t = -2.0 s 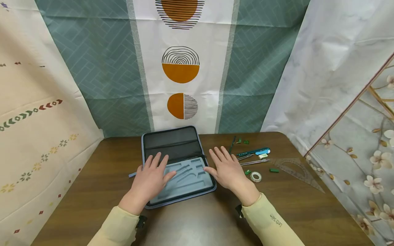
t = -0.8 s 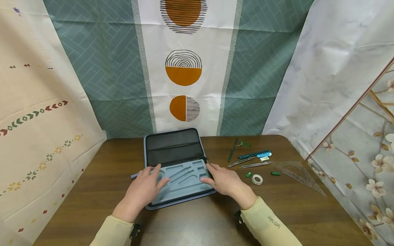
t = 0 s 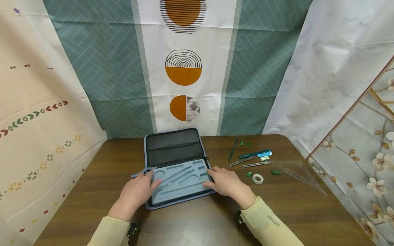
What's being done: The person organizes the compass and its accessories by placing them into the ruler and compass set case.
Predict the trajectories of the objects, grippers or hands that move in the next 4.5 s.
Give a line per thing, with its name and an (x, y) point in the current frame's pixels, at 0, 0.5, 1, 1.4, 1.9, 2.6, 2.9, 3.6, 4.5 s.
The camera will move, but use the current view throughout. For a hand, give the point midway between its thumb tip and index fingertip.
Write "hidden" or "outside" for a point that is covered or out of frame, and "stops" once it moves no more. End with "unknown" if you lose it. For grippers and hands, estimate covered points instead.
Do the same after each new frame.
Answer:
blue zippered compass set case: (178, 167) (178, 167) (179, 166) (183, 166) (189, 167) (194, 167) stops
left hand: (154, 177) (151, 184) (151, 183) (154, 182) (161, 181) (165, 181) (167, 179) (170, 184) (169, 189)
right hand: (203, 179) (204, 180) (205, 181) (208, 185) (215, 190) (221, 189) stops

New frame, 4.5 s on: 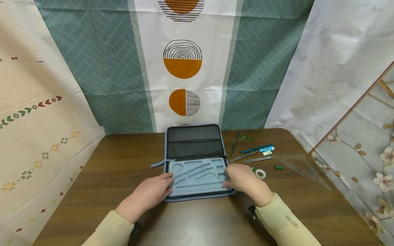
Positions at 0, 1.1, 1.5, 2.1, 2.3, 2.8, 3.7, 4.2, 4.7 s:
small white tape roll: (260, 174) (260, 174) (260, 174) (260, 174) (260, 174) (260, 174) (260, 174) (260, 173) (253, 169)
right hand: (224, 184) (227, 178) (240, 171) (251, 173) (253, 174) (254, 174) (257, 175) (257, 174) (250, 170)

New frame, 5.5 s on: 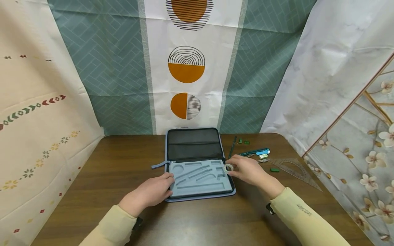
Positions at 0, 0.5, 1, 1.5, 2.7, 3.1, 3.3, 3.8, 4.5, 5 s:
small white tape roll: (228, 169) (213, 167) (199, 166) (189, 165) (178, 168) stops
right hand: (225, 170) (210, 169) (195, 167) (185, 167) (174, 170) (174, 170) (174, 170) (174, 171) (174, 170) (186, 166)

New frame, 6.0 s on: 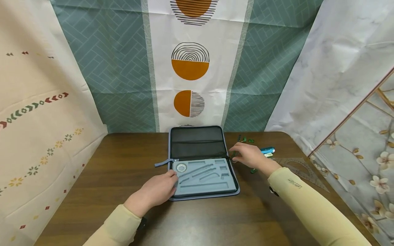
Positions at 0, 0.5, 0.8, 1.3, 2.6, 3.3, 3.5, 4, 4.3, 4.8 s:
small rounded green accessory: (253, 171) (253, 171) (253, 171) (253, 171) (253, 171) (247, 169) (244, 168) (233, 166) (224, 165) (209, 162)
right hand: (230, 156) (246, 161) (251, 167) (252, 171) (252, 172) (247, 171) (244, 169) (232, 167) (223, 166) (208, 163)

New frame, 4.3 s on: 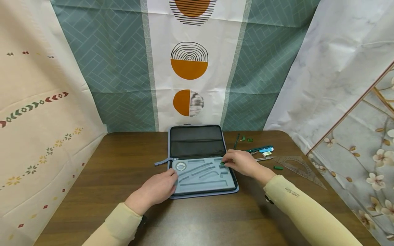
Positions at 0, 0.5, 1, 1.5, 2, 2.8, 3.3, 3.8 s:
small rounded green accessory: (223, 163) (208, 161) (198, 161) (192, 162) stops
right hand: (222, 164) (207, 162) (196, 161) (190, 162) stops

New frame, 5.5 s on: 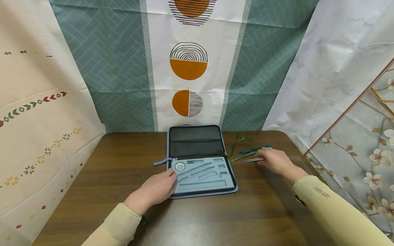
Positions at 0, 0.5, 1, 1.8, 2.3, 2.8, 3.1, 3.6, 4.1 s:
small green rectangular box: (277, 167) (277, 167) (277, 167) (277, 167) (276, 167) (269, 165) (262, 164) (250, 162) (237, 160)
right hand: (256, 162) (267, 166) (274, 168) (276, 170) (276, 171) (268, 168) (261, 167) (250, 164) (237, 162)

